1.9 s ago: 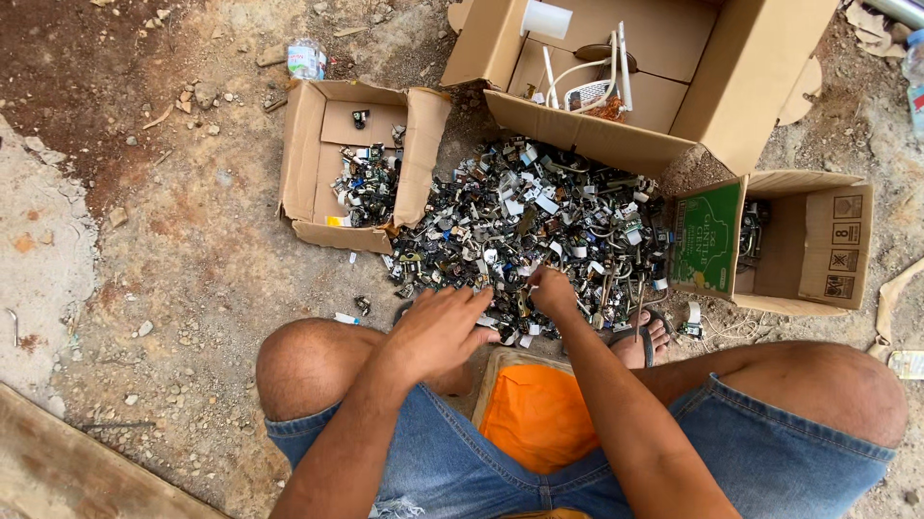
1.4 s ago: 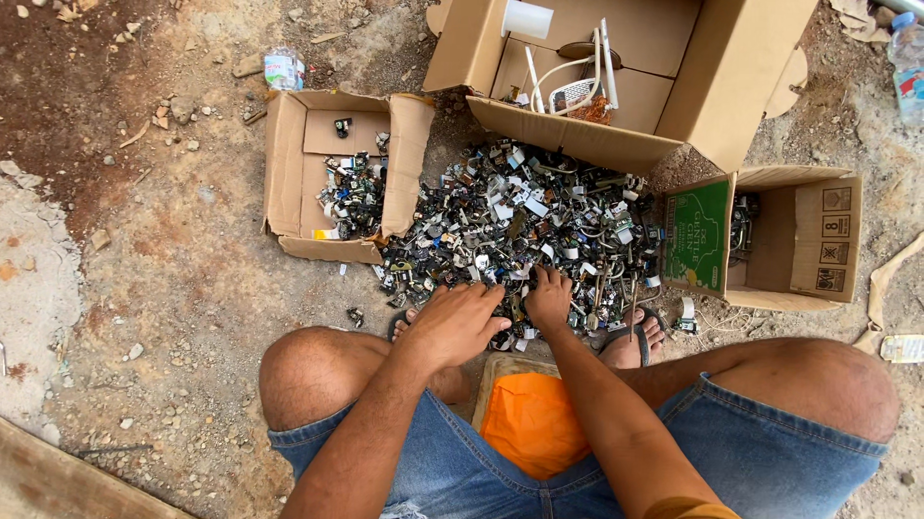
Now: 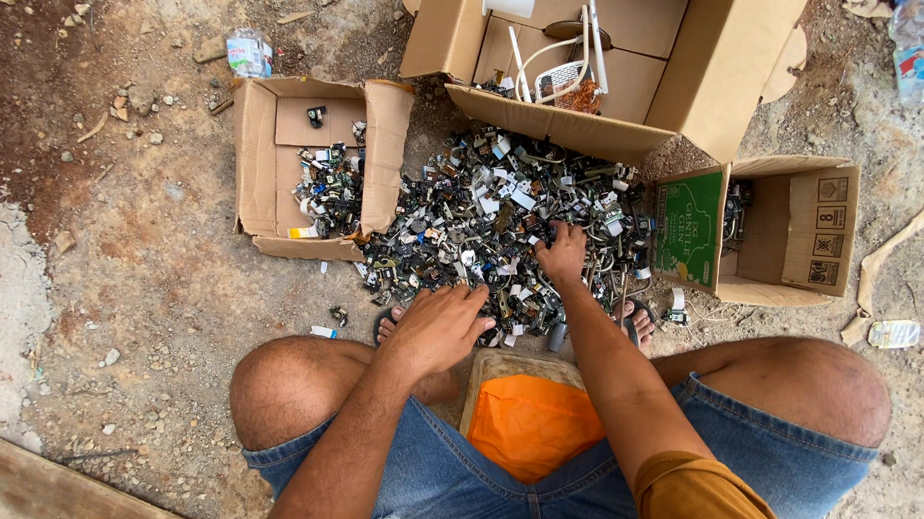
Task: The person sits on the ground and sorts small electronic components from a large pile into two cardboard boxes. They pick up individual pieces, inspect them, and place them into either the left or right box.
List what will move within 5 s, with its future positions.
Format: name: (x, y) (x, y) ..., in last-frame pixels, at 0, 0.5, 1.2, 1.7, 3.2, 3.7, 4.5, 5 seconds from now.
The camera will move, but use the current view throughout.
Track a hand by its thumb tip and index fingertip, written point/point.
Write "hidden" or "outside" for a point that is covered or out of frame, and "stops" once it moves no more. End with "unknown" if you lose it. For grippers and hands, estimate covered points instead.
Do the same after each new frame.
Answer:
small black and blue electronic component: hidden hidden (534, 228) (468, 206) (504, 300) (511, 303) (511, 293) (509, 288)
left hand: (491, 319)/(487, 289) (490, 320)/(486, 290) (493, 318)/(486, 290) (471, 256)/(446, 203) (492, 312)/(495, 289) (504, 320)/(505, 303) (504, 312)/(495, 280) (503, 307)/(495, 269)
right hand: (541, 244)/(553, 227) (545, 241)/(552, 225) (529, 244)/(532, 225) (468, 212)/(462, 174) (535, 296)/(533, 286) (529, 294)/(534, 282) (521, 302)/(523, 274) (526, 291)/(526, 254)

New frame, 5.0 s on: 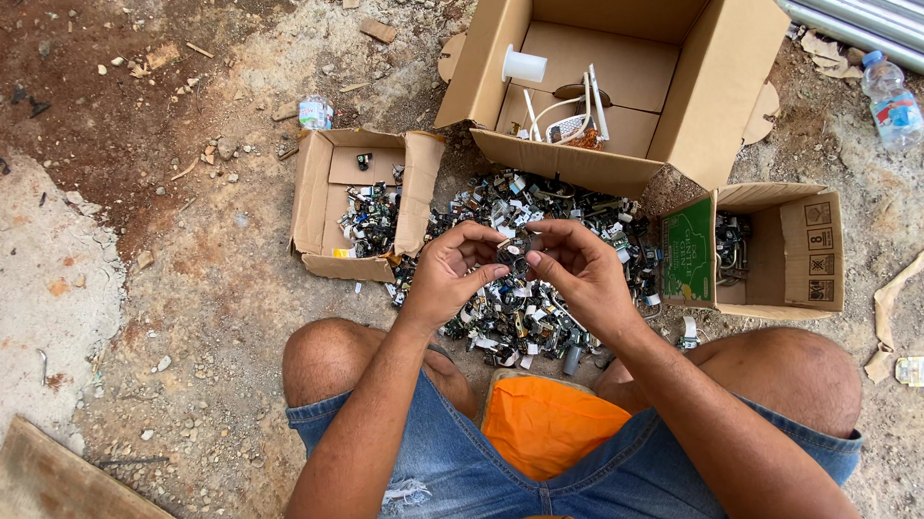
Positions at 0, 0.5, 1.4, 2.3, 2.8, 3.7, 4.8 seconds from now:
small black and blue electronic component: (515, 254) (408, 258) (380, 222) hidden hidden hidden hidden
left hand: (510, 270)/(504, 238) (415, 278)/(405, 242) (302, 270)/(306, 293) (516, 428)/(518, 369) (506, 395)/(505, 349) (525, 265)/(536, 242) (545, 261)/(539, 251)
right hand: (529, 255)/(529, 226) (413, 277)/(410, 241) (382, 231)/(382, 213) (561, 296)/(557, 278) (538, 276)/(534, 255) (551, 273)/(547, 228) (558, 274)/(549, 223)

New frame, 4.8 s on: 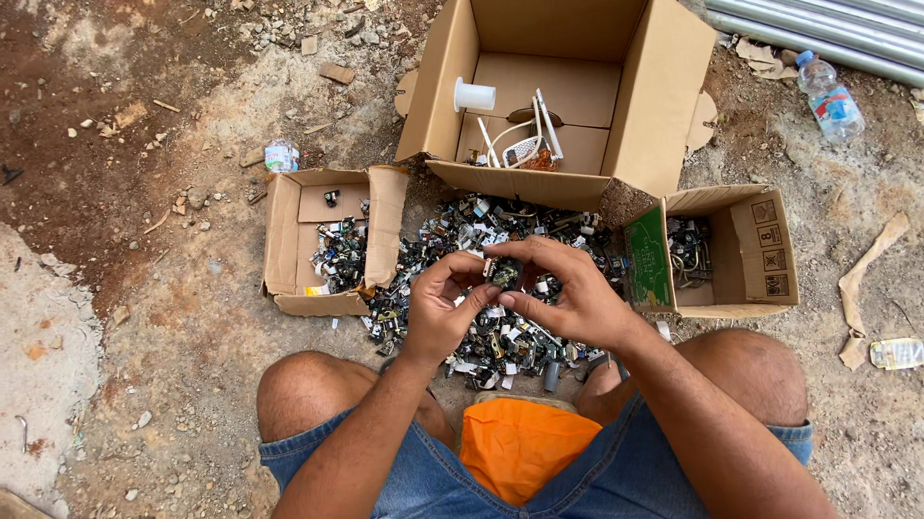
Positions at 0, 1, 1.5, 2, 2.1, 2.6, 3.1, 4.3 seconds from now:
chunky black electronic component with metal parts: (502, 271) (498, 251) (496, 248) (496, 248) (498, 250) (500, 250) (489, 254) (495, 249)
left hand: (494, 282)/(487, 273) (492, 262)/(493, 246) (486, 261)/(487, 246) (495, 271)/(483, 246) (499, 275)/(489, 238) (500, 266)/(495, 232) (485, 259)/(484, 235) (496, 265)/(486, 226)
right hand: (501, 295)/(487, 247) (513, 263)/(506, 215) (508, 257)/(501, 225) (509, 251)/(500, 226) (512, 250)/(503, 229) (508, 254)/(505, 226) (502, 272)/(491, 229) (512, 253)/(505, 244)

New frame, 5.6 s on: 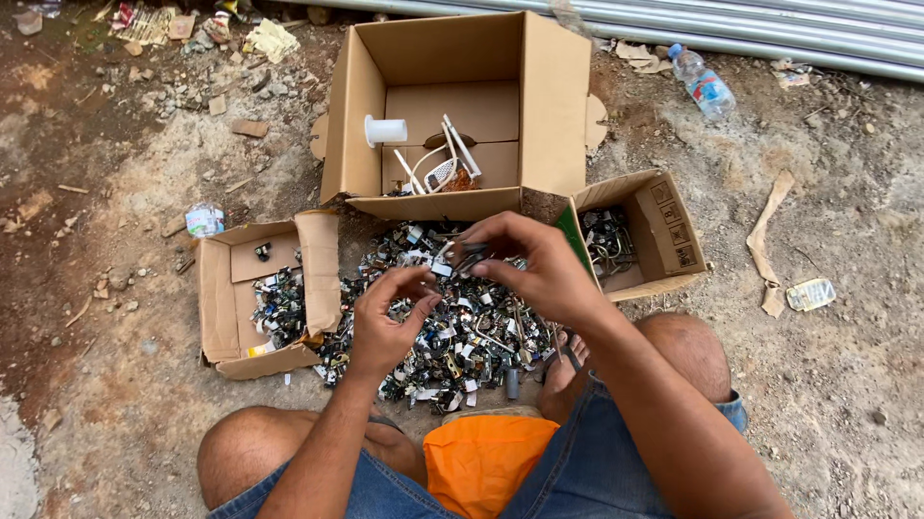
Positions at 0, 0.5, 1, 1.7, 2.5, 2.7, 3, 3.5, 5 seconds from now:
chunky black electronic component with metal parts: (469, 258) (624, 236) (629, 215) hidden hidden hidden hidden hidden hidden
left hand: (436, 297)/(430, 270) (527, 359)/(528, 338) (478, 406)/(485, 377) (492, 392)/(490, 358) (479, 422)/(471, 388) (477, 392)/(466, 361) (474, 397)/(466, 369) (470, 382)/(462, 355) (419, 293)/(410, 289)
right hand: (472, 268)/(470, 243) (626, 250)/(635, 220) (629, 220)/(636, 218) (627, 213)/(630, 207) (481, 268)/(478, 257) (483, 277)/(482, 264) (512, 279)/(499, 270) (482, 292)/(478, 285) (420, 298)/(412, 270)

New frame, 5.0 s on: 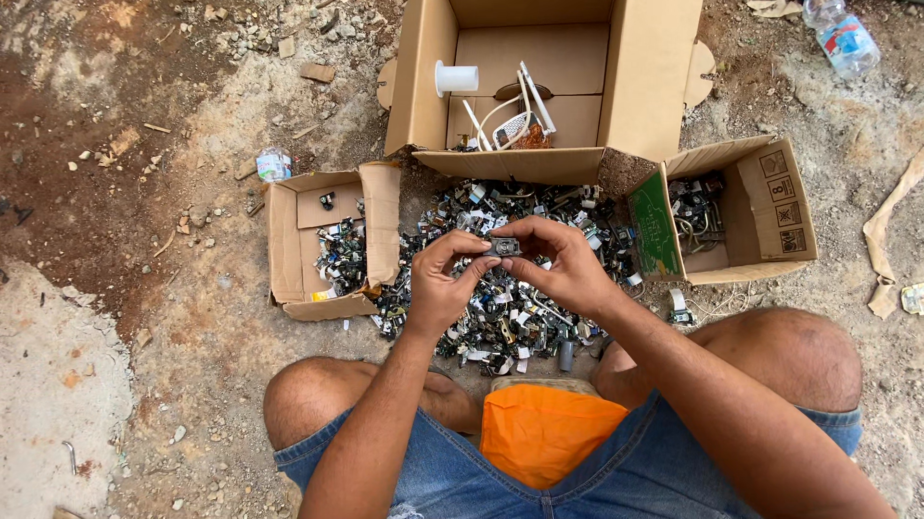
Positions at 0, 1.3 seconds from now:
left hand: (498, 256)/(490, 250) (478, 238)/(475, 241)

